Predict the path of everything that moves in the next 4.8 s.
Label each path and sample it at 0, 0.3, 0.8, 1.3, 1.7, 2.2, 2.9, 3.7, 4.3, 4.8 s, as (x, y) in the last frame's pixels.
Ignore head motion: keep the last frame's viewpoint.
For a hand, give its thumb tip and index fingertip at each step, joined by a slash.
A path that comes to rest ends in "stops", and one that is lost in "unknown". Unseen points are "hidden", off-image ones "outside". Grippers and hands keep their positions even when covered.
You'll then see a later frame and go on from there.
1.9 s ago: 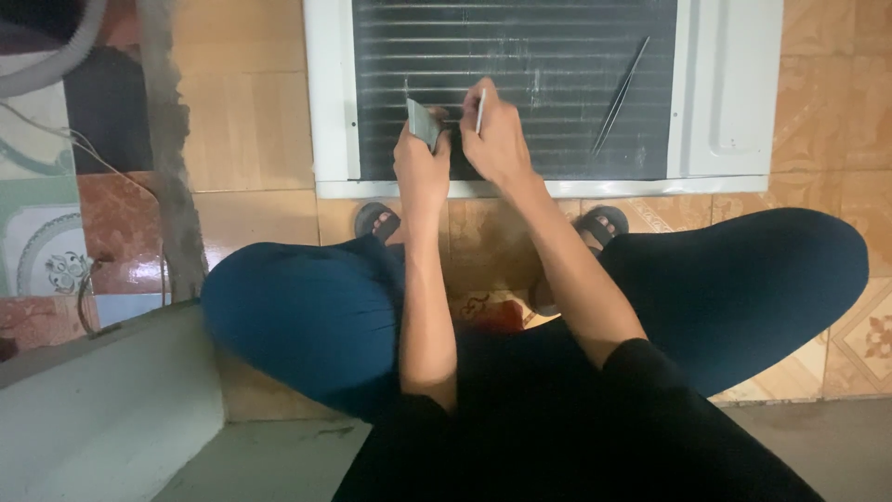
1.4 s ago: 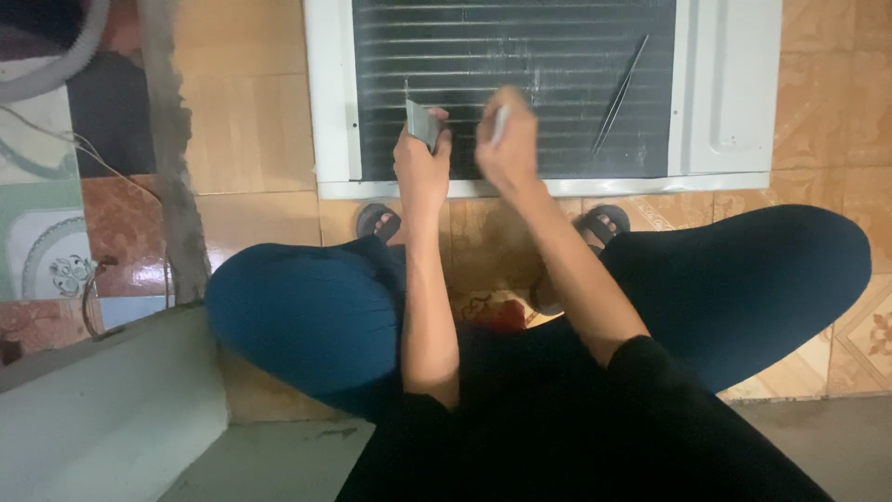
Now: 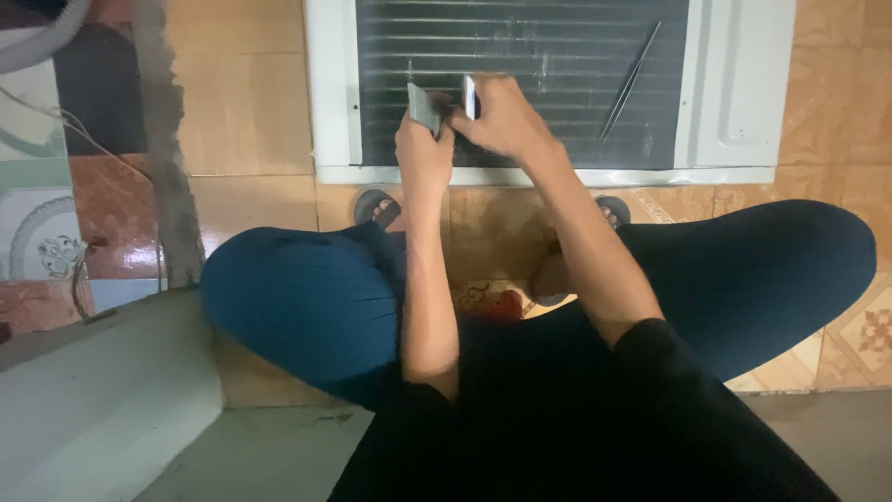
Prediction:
grey-green flat metal scraper: (425, 110) (427, 110) (430, 110) (431, 114) (450, 116) (468, 123) (464, 119) stops
grey metal scraper with whitish end: (467, 100) (472, 106) (517, 103) (529, 89) (587, 132) (563, 138) (539, 137) (576, 128) (554, 132) (546, 139)
left hand: (449, 128)/(444, 102) (449, 124)/(437, 110) (451, 123)/(450, 102) (450, 121)/(450, 102) (464, 119)/(467, 105) (485, 129)/(487, 114) (487, 128)/(485, 111) stops
right hand: (456, 119)/(471, 115) (464, 124)/(476, 120) (502, 112)/(506, 109) (507, 82)/(507, 77) (568, 112)/(554, 120) (550, 126)/(534, 135) (534, 128)/(519, 131) (573, 113)/(552, 118) (544, 123)/(526, 131) (539, 131)/(517, 132)

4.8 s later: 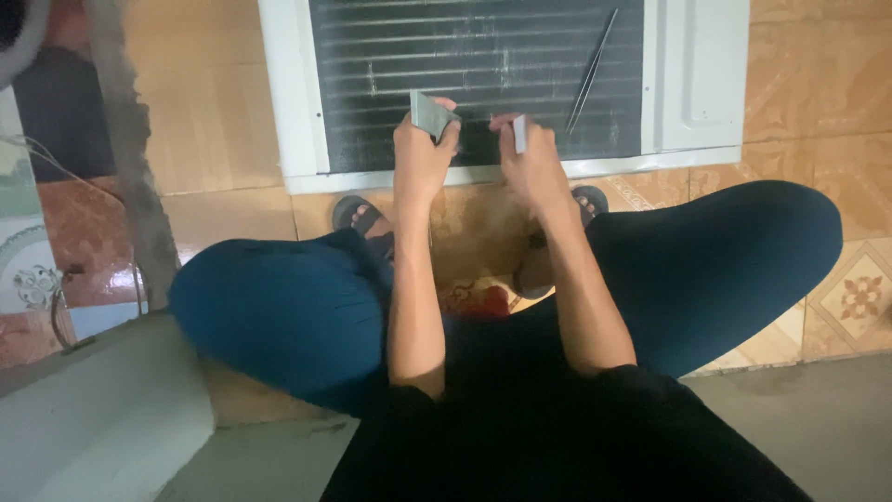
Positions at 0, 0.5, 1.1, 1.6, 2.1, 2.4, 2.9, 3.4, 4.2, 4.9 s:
grey metal scraper with whitish end: (517, 137) (579, 82) (530, 52) (524, 61) (526, 71) (522, 40) (492, 58) (495, 53) (490, 49) (506, 51)
right hand: (509, 129)/(488, 131) (568, 61)/(553, 62) (524, 48)/(511, 59) (515, 61)/(502, 69) (515, 62)/(506, 69) (513, 27)/(503, 36) (485, 50)/(474, 63) (488, 46)/(476, 53) (481, 51)/(473, 63) (501, 51)/(485, 51)

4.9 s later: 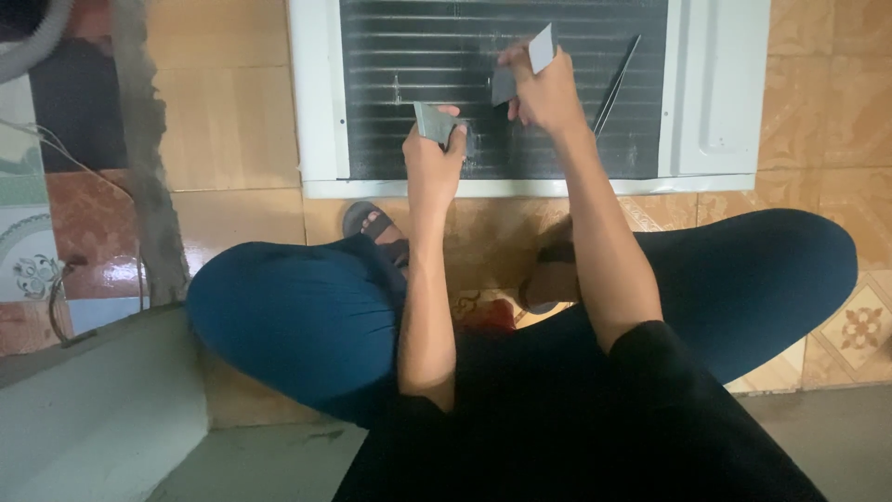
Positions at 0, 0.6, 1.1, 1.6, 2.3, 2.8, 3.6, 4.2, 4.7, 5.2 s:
grey-green flat metal scraper: (439, 125) (438, 125) (438, 123) (440, 125) (446, 108) (452, 88) stops
grey metal scraper with whitish end: (524, 66) (509, 59) (503, 60) (521, 75) (529, 73) (530, 84) (519, 94) (538, 90) (534, 92) (543, 96)
left hand: (461, 133)/(458, 114) (460, 133)/(458, 113) (460, 132)/(458, 116) (462, 133)/(459, 115) (467, 111)/(465, 89) (474, 92)/(474, 70) (474, 90)/(474, 68) (469, 90)/(468, 70) stops
right hand: (519, 65)/(504, 65) (502, 57)/(492, 67) (498, 61)/(492, 73) (513, 64)/(499, 61) (524, 61)/(507, 67) (527, 67)/(511, 71) (516, 77)/(501, 74) (536, 70)/(519, 69) (531, 72)/(514, 74) (543, 78)/(525, 73)

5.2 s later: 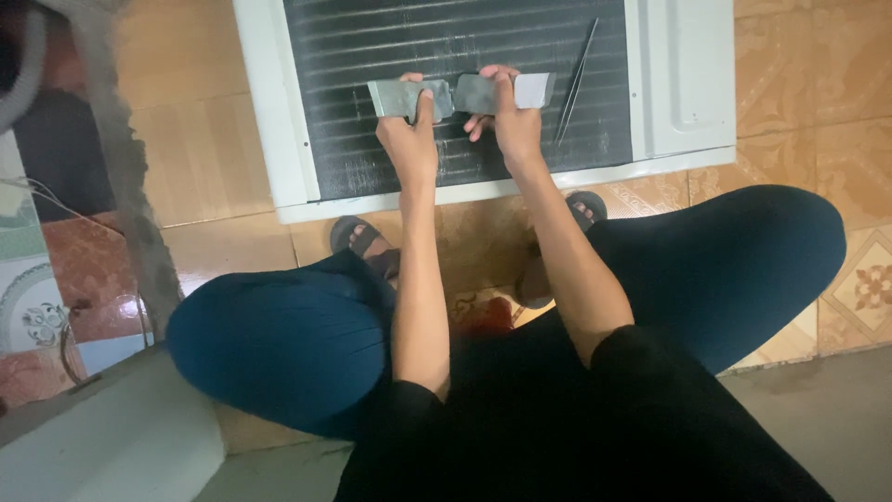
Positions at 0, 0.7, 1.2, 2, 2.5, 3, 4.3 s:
grey metal scraper with whitish end: (503, 93) (482, 110) (490, 100) (499, 84) (473, 70) (494, 92) (514, 90)
right hand: (500, 76)/(483, 73) (471, 89)/(459, 88) (487, 85)/(473, 81) (490, 68)/(480, 66) (460, 62)/(456, 67) (487, 81)/(474, 73) (507, 76)/(500, 69)

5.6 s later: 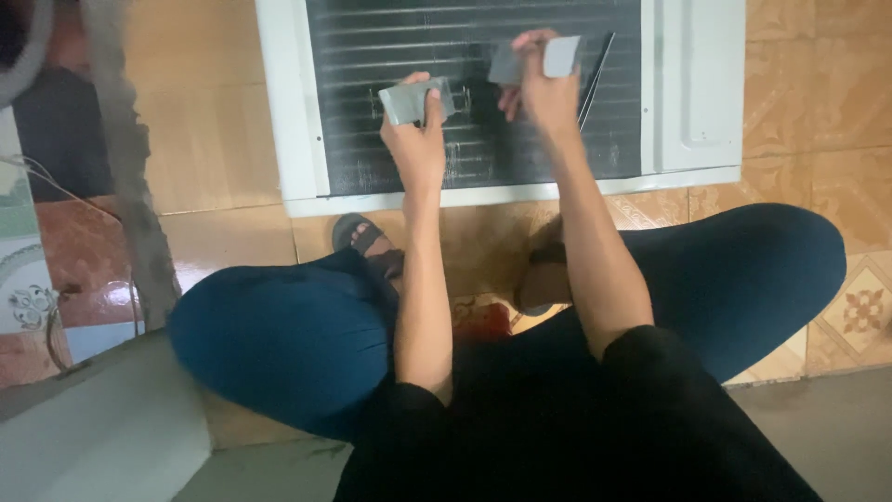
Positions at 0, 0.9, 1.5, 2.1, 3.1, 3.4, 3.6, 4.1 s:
grey metal scraper with whitish end: (537, 60) (497, 79) (506, 75) (492, 61) (516, 77) (506, 85) (504, 80) (478, 87)
right hand: (528, 48)/(517, 42) (492, 74)/(479, 81) (502, 67)/(482, 74) (489, 65)/(476, 73) (508, 68)/(492, 70) (500, 73)/(482, 78) (495, 74)/(478, 82) (472, 84)/(456, 78)

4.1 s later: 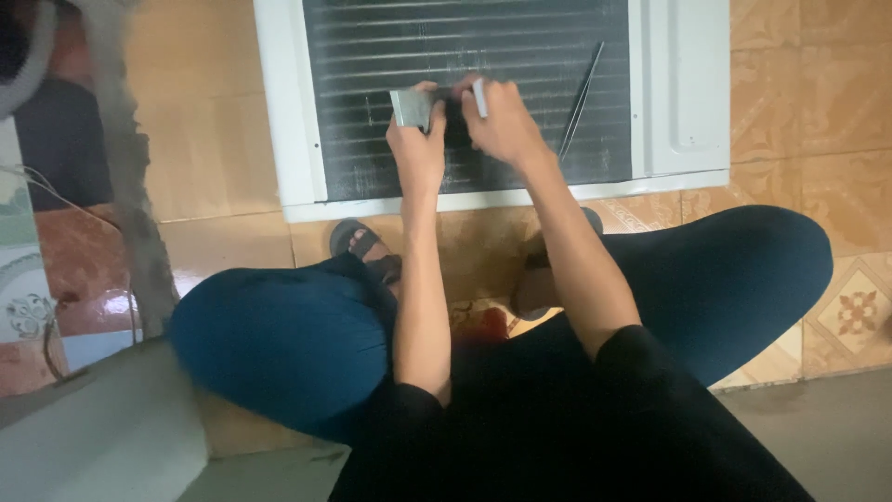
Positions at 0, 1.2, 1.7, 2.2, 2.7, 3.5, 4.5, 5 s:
grey-green flat metal scraper: (415, 109) (435, 54) (430, 63) (428, 63) (429, 65) (430, 65) (430, 65) (324, 99)
grey metal scraper with whitish end: (475, 100) (503, 69) (505, 74) (499, 74) (506, 75) (506, 75) (497, 79) (424, 78)
left hand: (440, 109)/(434, 87) (447, 77)/(453, 59) (447, 84)/(451, 62) (446, 85)/(449, 64) (446, 86)/(450, 64) (446, 86)/(451, 64) (448, 86)/(451, 64) (344, 100)/(340, 82)
right hand: (470, 98)/(454, 92) (490, 86)/(479, 71) (490, 90)/(481, 77) (485, 91)/(475, 76) (488, 89)/(483, 74) (488, 82)/(483, 73) (484, 93)/(474, 81) (415, 82)/(405, 71)

